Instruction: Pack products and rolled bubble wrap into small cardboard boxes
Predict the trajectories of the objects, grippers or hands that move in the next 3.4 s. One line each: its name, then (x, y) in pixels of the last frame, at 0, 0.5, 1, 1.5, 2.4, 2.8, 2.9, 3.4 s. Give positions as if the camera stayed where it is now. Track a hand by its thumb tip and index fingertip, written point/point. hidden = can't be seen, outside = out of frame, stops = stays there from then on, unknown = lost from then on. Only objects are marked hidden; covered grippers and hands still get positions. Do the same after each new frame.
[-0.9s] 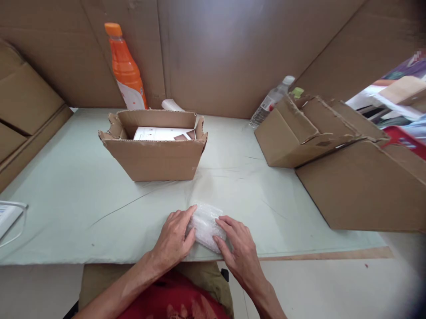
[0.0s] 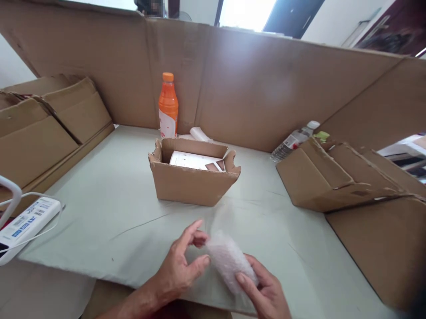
small cardboard box with white product carton: (193, 174) (190, 175) (193, 176) (192, 178) (192, 171) (197, 174) (190, 175) (320, 253)
wide bubble wrap sheet: (230, 260) (171, 150) (162, 156) (163, 158) (165, 161) stops
left hand: (201, 256)/(200, 222) (165, 189)/(155, 168) (166, 195)/(155, 171) (161, 191)/(155, 171) (159, 189)/(156, 171) (163, 191)/(158, 177) (164, 193)/(158, 181) (253, 235)/(259, 216)
right hand: (238, 270)/(231, 258) (182, 144)/(181, 152) (167, 152)/(173, 159) (168, 162)/(163, 168) (182, 146)/(175, 149) (212, 197)/(217, 185) (212, 197)/(216, 183) (342, 301)/(348, 304)

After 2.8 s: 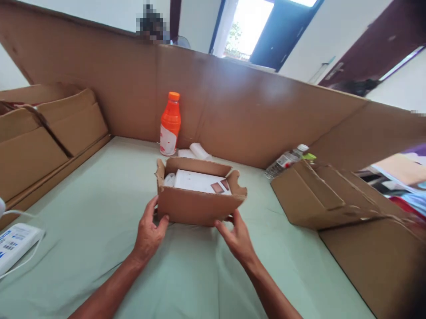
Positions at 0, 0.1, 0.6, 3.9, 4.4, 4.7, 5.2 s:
small cardboard box with white product carton: (198, 193) (193, 195) (328, 280) (370, 275) stops
small cardboard box with red snack packets: (25, 151) (25, 151) hidden (169, 202) (166, 200) (165, 199) (163, 197)
long bubble wrap strip: (199, 151) (199, 151) (199, 151) (199, 151) (201, 152) (203, 149) (226, 197)
left hand: (164, 213)/(157, 197) (166, 216)/(158, 201) (257, 261)/(261, 239) (140, 220)/(142, 202) unknown
right hand: (216, 219)/(219, 206) (216, 220)/(218, 204) outside (197, 237)/(194, 216) (210, 156)/(209, 161) (211, 148)/(210, 151) (239, 227)/(235, 227)

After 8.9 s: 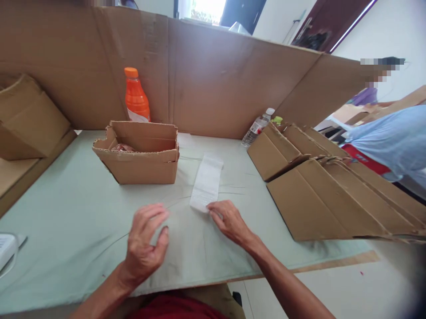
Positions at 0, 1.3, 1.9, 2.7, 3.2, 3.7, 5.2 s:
small cardboard box with red snack packets: (140, 155) (140, 155) (140, 155) (140, 155) (140, 155) (140, 155) (152, 155)
long bubble wrap strip: (206, 184) (210, 205) (208, 210) (196, 227) (194, 236) (203, 201) (158, 148)
left hand: (163, 225)/(170, 212) (200, 222)/(210, 217) (198, 234)/(205, 220) (191, 240)/(185, 223) (192, 248)/(184, 216) (163, 204)/(157, 177) (131, 168)/(112, 158)
right hand: (211, 209)/(205, 209) (220, 224)/(210, 218) (216, 232)/(207, 226) (204, 236)/(199, 226) (200, 241)/(197, 230) (205, 202)/(205, 195) (178, 173)/(177, 163)

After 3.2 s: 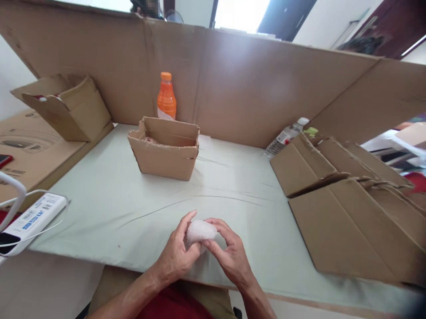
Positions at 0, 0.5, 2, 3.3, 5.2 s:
small cardboard box with red snack packets: (165, 149) (165, 149) (173, 150) (282, 164) (282, 164)
long bubble wrap strip: (201, 231) (223, 209) (297, 162) stops
left hand: (198, 242)/(195, 212) (177, 194)/(176, 169) (154, 159)/(140, 149) (262, 186)/(264, 179) (94, 205)/(75, 178)
right hand: (206, 237)/(205, 226) (217, 201)/(218, 195) (195, 171)/(195, 162) (275, 204)/(274, 197) unknown

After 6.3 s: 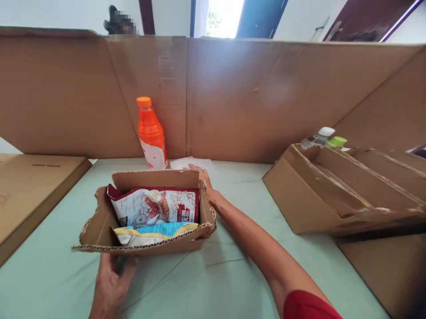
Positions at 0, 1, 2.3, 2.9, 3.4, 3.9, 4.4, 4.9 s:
small cardboard box with white and blue snack packets: (150, 217) (142, 245) (142, 245) (142, 245) (142, 245) (152, 222) (156, 219) (156, 215)
folded bubble wrap sheet: (188, 165) outside outside outside (246, 298) (155, 208) (154, 210) outside
left hand: (133, 252)/(120, 235) outside outside outside outside (101, 282)/(103, 269) (104, 263)/(98, 247) (100, 268)/(65, 245)
right hand: (187, 180)/(183, 173) outside outside outside outside (157, 210)/(158, 213) (154, 221)/(142, 220) (215, 247)/(209, 224)

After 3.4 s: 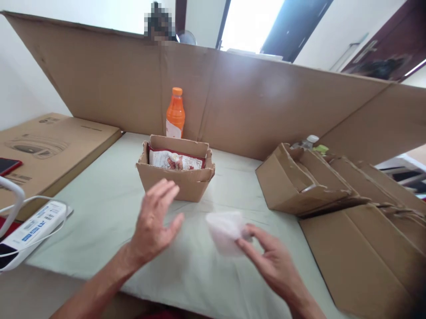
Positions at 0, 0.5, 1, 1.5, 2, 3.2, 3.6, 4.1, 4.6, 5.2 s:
small cardboard box with white and blue snack packets: (176, 170) (177, 169) (178, 170) (176, 170) (229, 222) (343, 264) (340, 262) (340, 262) (360, 274) (378, 281)
folded bubble wrap sheet: (226, 231) (173, 169) (171, 170) (362, 257) stops
left hand: (178, 213)/(181, 188) (152, 185)/(160, 171) (154, 176)/(159, 160) (143, 188)/(123, 171) (180, 217)/(174, 201) (282, 284)/(285, 250) outside outside (303, 290)/(285, 257) (309, 303)/(296, 268)
right hand: (236, 239)/(235, 237) (179, 165)/(179, 167) (177, 170)/(167, 171) (213, 193)/(211, 182) (260, 276)/(263, 252) unknown

